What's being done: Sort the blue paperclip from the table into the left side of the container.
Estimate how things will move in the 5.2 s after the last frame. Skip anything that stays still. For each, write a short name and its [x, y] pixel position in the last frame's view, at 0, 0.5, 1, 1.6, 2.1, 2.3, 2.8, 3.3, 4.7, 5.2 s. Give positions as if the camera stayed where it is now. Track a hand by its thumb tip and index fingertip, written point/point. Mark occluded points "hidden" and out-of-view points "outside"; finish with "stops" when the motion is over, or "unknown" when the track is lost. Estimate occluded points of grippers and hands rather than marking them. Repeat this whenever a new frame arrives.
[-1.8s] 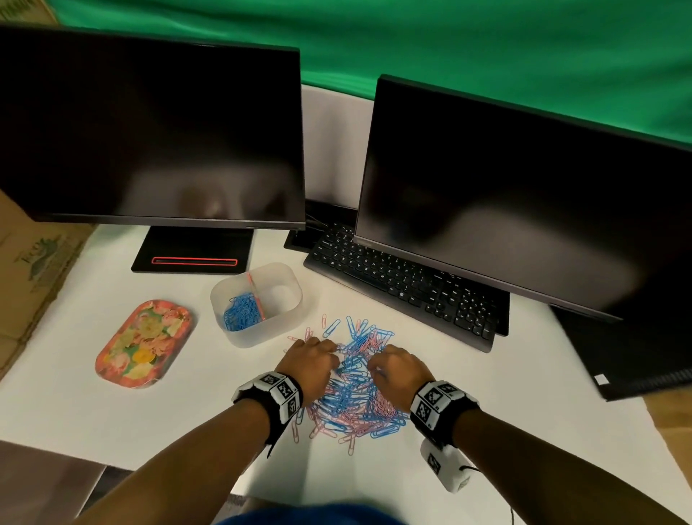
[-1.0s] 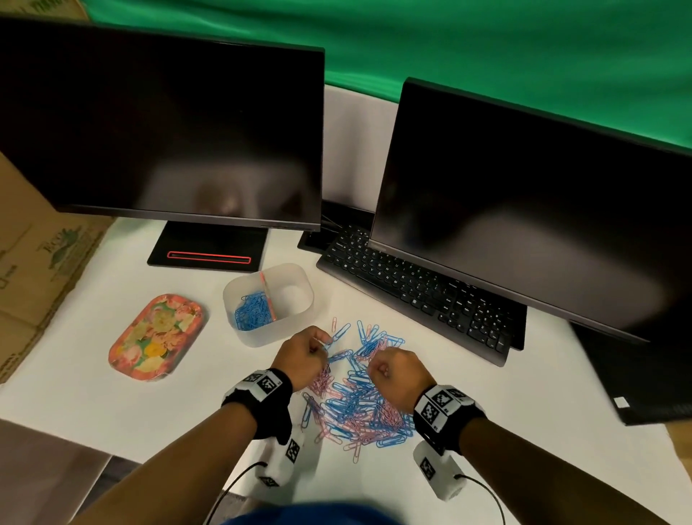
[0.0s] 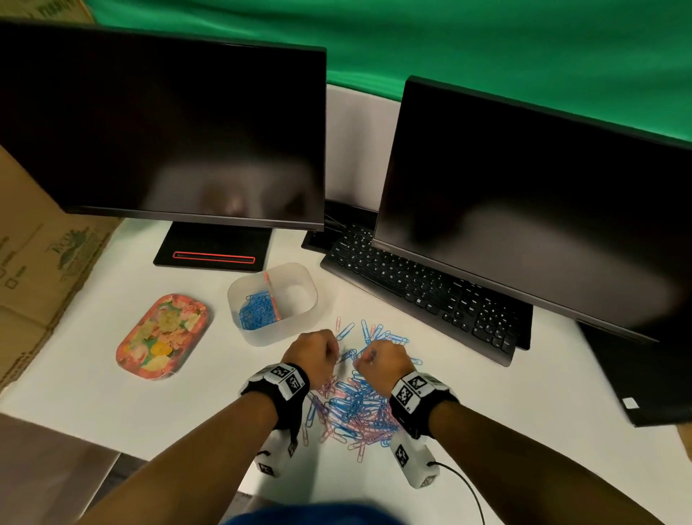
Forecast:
small bunch of blue paperclips: [315, 349] [309, 351] [252, 308] hidden hidden hidden hidden hidden hidden hidden
blue paperclip: hidden [369, 349] [272, 305] hidden hidden hidden hidden hidden hidden hidden
blue paperclip: hidden hidden hidden [268, 369] [268, 369] [268, 369] [280, 371] [282, 370] [254, 311] hidden
left hand: [329, 355]/[337, 357] [314, 340]/[326, 345] [247, 281]/[261, 288] [255, 288]/[264, 290] [260, 366]/[262, 362] [262, 366]/[262, 365] [270, 368]/[271, 372] [271, 367]/[273, 370] [259, 320]/[261, 309] [247, 306]/[254, 298]
right hand: [358, 358]/[364, 361] [354, 357]/[353, 358] [283, 313]/[276, 307] [285, 291]/[275, 295] [334, 350]/[338, 355] [323, 357]/[335, 349] [327, 361]/[330, 356] [339, 360]/[337, 351] [301, 322]/[297, 319] [299, 296]/[287, 294]

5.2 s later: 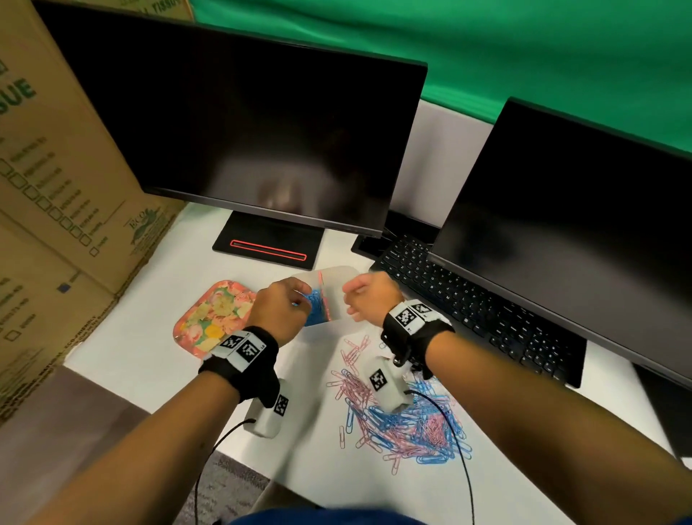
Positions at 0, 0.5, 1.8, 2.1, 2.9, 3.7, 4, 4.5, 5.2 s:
small bunch of blue paperclips: hidden hidden [407, 363] [371, 327] hidden hidden hidden hidden hidden
left hand: [303, 302]/[310, 295] [344, 376]/[350, 372] [360, 357]/[366, 359] [330, 321]/[339, 323] [342, 343]/[346, 337] [358, 386]/[365, 380] [360, 402]/[360, 403] [351, 389]/[354, 390] [362, 392]/[364, 392]
right hand: [353, 299]/[342, 296] [398, 390]/[393, 386] [406, 360]/[401, 354] [366, 321]/[362, 315] [385, 334]/[373, 330] [396, 393]/[391, 391] [379, 415]/[381, 406] [403, 389]/[399, 393] [419, 369]/[418, 366]

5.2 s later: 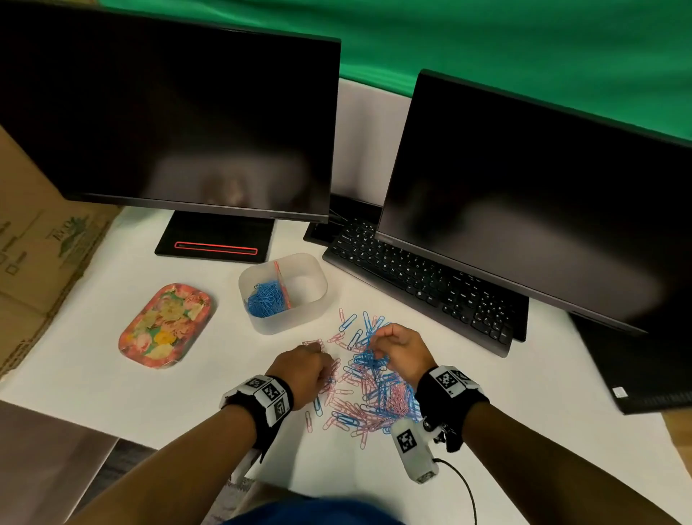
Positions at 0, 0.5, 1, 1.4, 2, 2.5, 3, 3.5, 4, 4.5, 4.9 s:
small bunch of blue paperclips: [371, 349] [371, 347] [359, 320] [296, 267] hidden hidden hidden hidden hidden hidden hidden
small bunch of blue paperclips: hidden hidden hidden hidden hidden hidden hidden [329, 342] [264, 293] hidden hidden
left hand: [325, 375]/[327, 375] [325, 362]/[331, 363] [319, 325]/[332, 322] [259, 293]/[261, 285] [271, 336]/[283, 334] [314, 394]/[322, 395] [313, 389]/[315, 392] [317, 348]/[331, 339] [261, 275]/[268, 272] [318, 293]/[322, 280] [377, 385]/[389, 386]
right hand: [376, 344]/[373, 341] [378, 323]/[380, 326] [364, 298]/[365, 296] [298, 252]/[294, 244] [307, 281]/[296, 274] [348, 415]/[345, 413] [355, 394]/[354, 401] [338, 343]/[334, 342] [387, 338]/[374, 336] [416, 357]/[409, 361] [431, 391]/[424, 395]

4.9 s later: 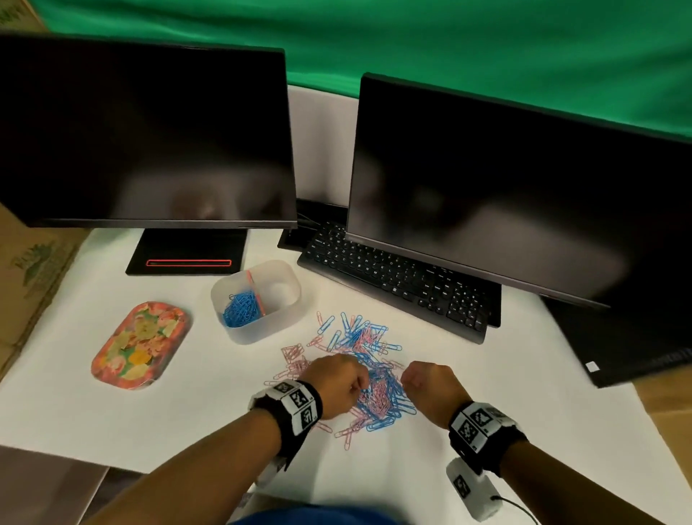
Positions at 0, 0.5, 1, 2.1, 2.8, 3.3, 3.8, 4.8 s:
left hand: [356, 383]/[368, 383] [367, 386]/[372, 389] [347, 355]/[350, 349] [243, 274]/[251, 287] [250, 273]/[257, 274] [339, 370]/[341, 367] [328, 372]/[328, 375] [317, 336]/[324, 339]
right hand: [411, 384]/[404, 389] [397, 437]/[390, 434] [390, 444]/[394, 444] [336, 320]/[326, 319] [325, 285]/[313, 280] [401, 367]/[398, 363] [394, 380]/[397, 381] [401, 352]/[400, 360]

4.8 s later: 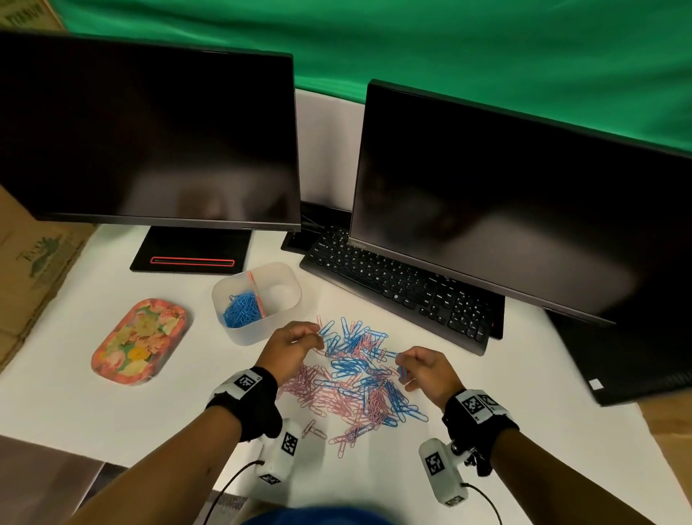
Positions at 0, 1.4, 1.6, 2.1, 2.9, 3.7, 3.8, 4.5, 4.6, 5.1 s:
small bunch of blue paperclips: hidden hidden hidden [325, 364] [242, 309] hidden hidden hidden hidden hidden
small bunch of blue paperclips: [403, 373] hidden hidden hidden [294, 322] hidden hidden hidden hidden hidden
left hand: [316, 341]/[322, 344] [341, 387]/[345, 390] [342, 385]/[345, 385] [334, 375]/[343, 366] [248, 303]/[256, 303] [283, 324]/[287, 325] [308, 356]/[313, 359] [332, 412]/[341, 412] [342, 412]/[348, 410] [336, 400]/[344, 403]
right hand: [400, 361]/[398, 368] [410, 413]/[408, 402] [410, 409]/[407, 409] [418, 414]/[408, 408] [285, 321]/[283, 320] [346, 331]/[337, 337] [365, 352]/[360, 362] [401, 423]/[395, 413] [396, 423]/[393, 415] [396, 419]/[392, 415]

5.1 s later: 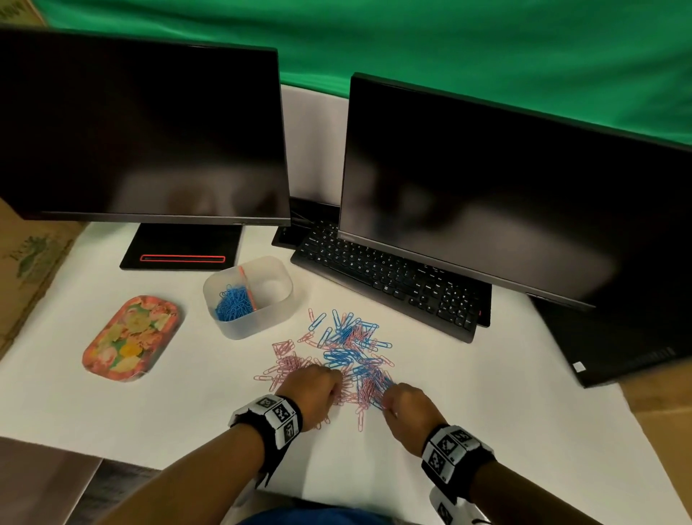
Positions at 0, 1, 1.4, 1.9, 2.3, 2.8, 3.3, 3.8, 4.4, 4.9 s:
small bunch of blue paperclips: hidden [411, 396] hidden hidden hidden [405, 379] [400, 375] [395, 371] [297, 316] hidden
left hand: [328, 389]/[337, 392] [330, 366]/[336, 368] [318, 357]/[330, 357] [316, 348]/[321, 352] [314, 350]/[316, 353] [311, 374]/[319, 371] [299, 361]/[307, 350] [312, 366]/[315, 369] [251, 317]/[261, 309] [217, 269]/[220, 273]
right hand: [387, 406]/[383, 403] [412, 396]/[406, 392] [399, 411]/[387, 410] [397, 411]/[396, 408] [404, 400]/[396, 403] [396, 378]/[401, 375] [392, 374]/[390, 370] [385, 367]/[378, 360] [284, 305]/[278, 306] [260, 275]/[247, 279]

